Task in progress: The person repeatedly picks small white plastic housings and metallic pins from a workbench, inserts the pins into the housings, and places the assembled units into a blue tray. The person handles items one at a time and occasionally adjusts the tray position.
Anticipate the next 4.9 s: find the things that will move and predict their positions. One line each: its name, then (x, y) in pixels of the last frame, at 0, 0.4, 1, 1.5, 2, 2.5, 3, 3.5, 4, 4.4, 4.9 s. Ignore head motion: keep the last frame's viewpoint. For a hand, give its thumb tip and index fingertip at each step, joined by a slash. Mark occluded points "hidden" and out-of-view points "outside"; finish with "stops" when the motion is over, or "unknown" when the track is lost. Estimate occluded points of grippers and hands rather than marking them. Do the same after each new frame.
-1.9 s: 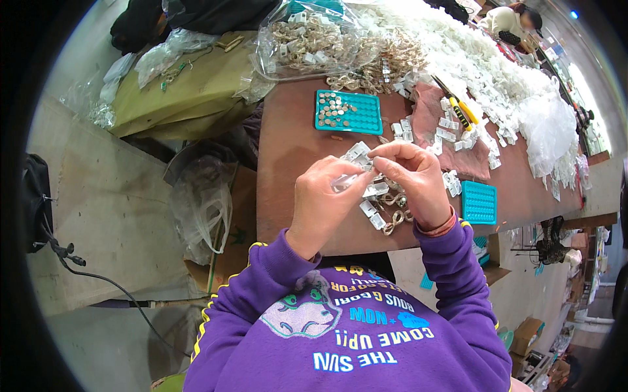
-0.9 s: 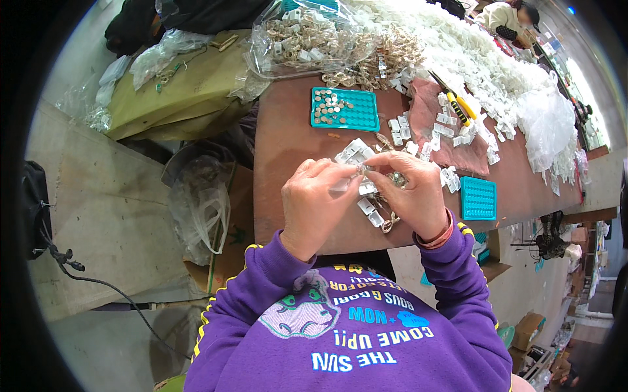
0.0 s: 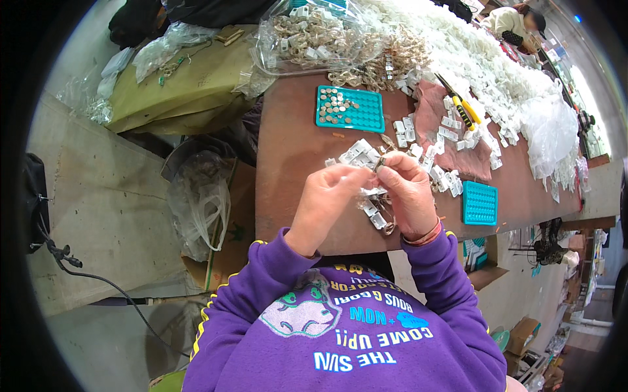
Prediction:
white hinged plastic housing: (333, 165) (333, 165) (354, 167) (361, 178) (362, 180) (362, 181) (346, 163) (348, 162) (353, 147) (332, 136) (332, 135)
coiled LED wire with circuit board: (379, 165) (372, 172) (372, 188) (378, 205) (377, 208) (376, 207) (365, 203) (361, 201) (357, 191) (343, 184) (338, 183)
left hand: (357, 173)/(365, 173) (339, 170)/(349, 153) (352, 180)/(344, 166) (358, 187)/(353, 176) (358, 182)/(352, 178) (357, 181)/(347, 176) (350, 172)/(340, 169) (343, 168)/(337, 163) (341, 151)/(346, 148) (324, 139)/(329, 138) (324, 141)/(327, 139)
right hand: (382, 170)/(379, 164) (385, 171)/(375, 168) (376, 172)/(367, 170) (371, 188)/(366, 188) (376, 183)/(369, 191) (370, 193)/(368, 193) (361, 194)/(360, 190) (359, 190)/(361, 186) (361, 179)/(360, 172) (366, 107)/(366, 102) (362, 101)/(360, 97)

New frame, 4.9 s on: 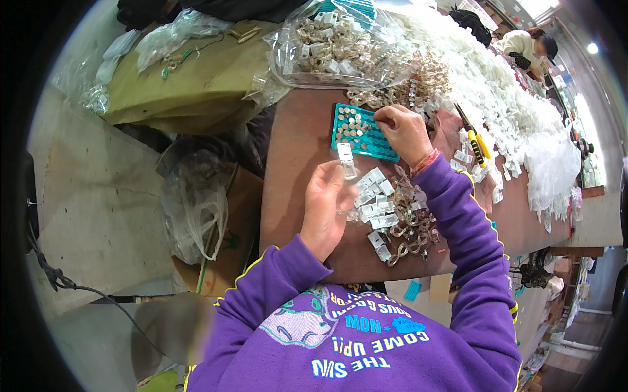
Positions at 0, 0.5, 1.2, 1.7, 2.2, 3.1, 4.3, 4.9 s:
white hinged plastic housing: (346, 161) (347, 160) (352, 156) (363, 160) (365, 162) (349, 158) (356, 159) (386, 192)
coiled LED wire with circuit board: (348, 212) (348, 207) (350, 207) (352, 212) (352, 214) (347, 208) (350, 212) (367, 234)
silver button cell: hidden (373, 130) (370, 155) (362, 169) hidden hidden hidden hidden
left hand: (338, 166)/(341, 163) (339, 164)/(343, 163) (345, 165)/(347, 160) (356, 170)/(355, 165) (354, 171)/(358, 167) (338, 163)/(343, 160) (349, 168)/(350, 164) (373, 185)/(385, 176)
right hand: (378, 124)/(377, 120) (383, 132)/(378, 127) (378, 157)/(380, 151) (373, 176)/(371, 169) (373, 175)/(368, 166) (373, 131)/(371, 125) (368, 176)/(365, 168) (388, 189)/(392, 173)

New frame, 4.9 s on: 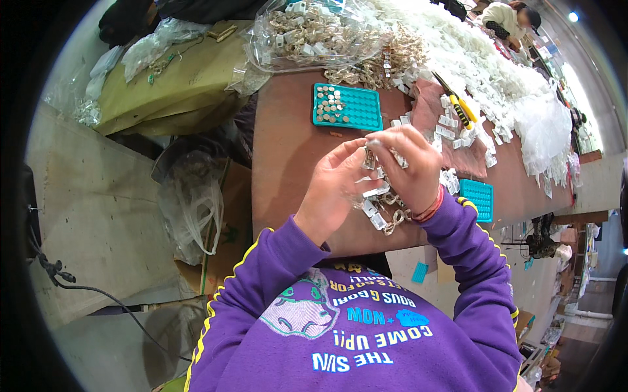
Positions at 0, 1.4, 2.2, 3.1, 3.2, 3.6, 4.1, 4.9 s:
white hinged plastic housing: (370, 156) (382, 216) (344, 178) (350, 181) (351, 181) (351, 178) (352, 179) (355, 183)
coiled LED wire with circuit board: (357, 201) (375, 240) (344, 209) stops
left hand: (355, 150)/(367, 141) (372, 217)/(374, 201) (333, 178)/(336, 170) (337, 183)/(338, 174) (337, 183)/(338, 174) (341, 181)/(341, 171) (340, 177)/(344, 166) (345, 180)/(353, 171)
right hand: (371, 152)/(373, 136) (385, 223)/(384, 209) (414, 202)/(417, 187) (428, 119)/(428, 120) (430, 118)/(430, 120) (437, 121)/(434, 116) (388, 157)/(387, 154) (363, 182)/(365, 177)

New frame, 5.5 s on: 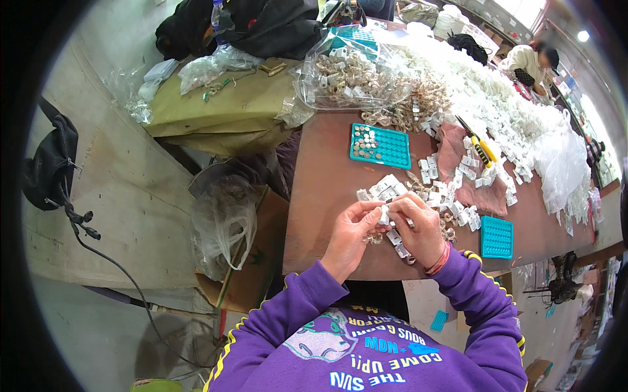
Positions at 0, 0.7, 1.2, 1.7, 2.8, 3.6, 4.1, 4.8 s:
white hinged plastic housing: (433, 168) (433, 168) (432, 172) (433, 157) (385, 220) (392, 233) (398, 240) (388, 233)
coiled LED wire with circuit board: hidden hidden hidden hidden (406, 234) (407, 271) (403, 279) (403, 263)
left hand: (376, 209)/(384, 205) (401, 125)/(408, 102) (413, 167)/(422, 166) (422, 150)/(427, 145) (378, 222)/(374, 211) (385, 239)/(383, 229) (392, 251)/(389, 239) (386, 233)/(379, 227)
right hand: (393, 214)/(394, 211) (448, 236)/(447, 233) (464, 236)/(461, 235) (414, 190)/(410, 184) (409, 218)/(400, 210) (397, 244)/(395, 242) (400, 256)/(400, 251) (394, 252)/(396, 250)

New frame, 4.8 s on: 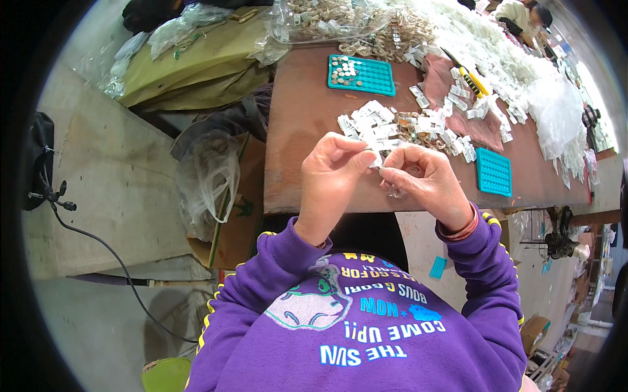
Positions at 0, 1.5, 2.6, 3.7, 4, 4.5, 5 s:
white hinged plastic housing: (374, 155) (342, 114) (348, 110) (344, 112) (346, 113) stops
coiled LED wire with circuit board: (394, 189) (357, 149) (357, 151) (358, 151) (360, 152) (359, 155) (358, 157)
silver button cell: hidden hidden hidden (359, 84) (360, 86) (349, 116) hidden
left hand: (372, 154)/(363, 149) (333, 118)/(338, 120) (341, 120)/(344, 116) (335, 115)/(341, 116) (336, 118)/(340, 116) (342, 120)/(344, 118) (342, 121)/(344, 121)
right hand: (383, 177)/(386, 176) (365, 73)/(365, 68) (356, 116)/(356, 112) (371, 85)/(367, 77) (363, 86)/(363, 83) (358, 116)/(356, 110) (361, 125)/(358, 116)

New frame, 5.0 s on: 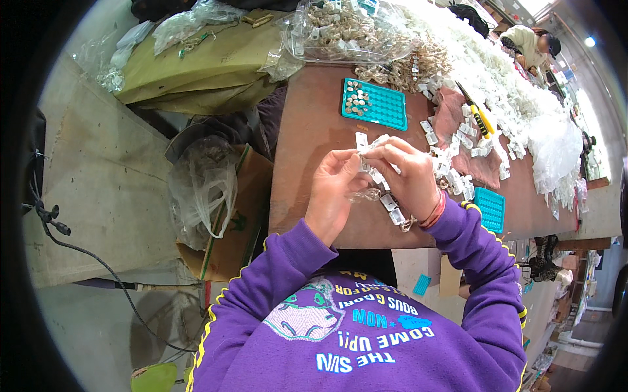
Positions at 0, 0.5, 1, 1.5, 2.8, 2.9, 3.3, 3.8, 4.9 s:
white hinged plastic housing: (362, 148) (363, 147) (391, 188) (392, 203) (371, 184) (370, 184) (372, 182) (375, 185) (376, 188)
coiled LED wire with circuit board: (366, 194) (368, 193) (389, 230) (380, 245) (364, 213) (365, 213) (364, 215) (366, 215) (369, 222)
left hand: (354, 157)/(355, 155) (356, 155)/(357, 151) (376, 178)/(390, 172) (376, 193)/(387, 185) (360, 182)/(362, 174) (360, 182)/(363, 173) (362, 183)/(364, 174) (363, 183)/(368, 174) (366, 183)/(373, 179)
right hand: (373, 163)/(371, 154) (377, 168)/(372, 152) (394, 197)/(396, 177) (405, 200)/(404, 187) (412, 139)/(409, 135) (411, 141)/(409, 138) (414, 134)/(409, 131) (386, 179)/(386, 177) (384, 193)/(386, 190)

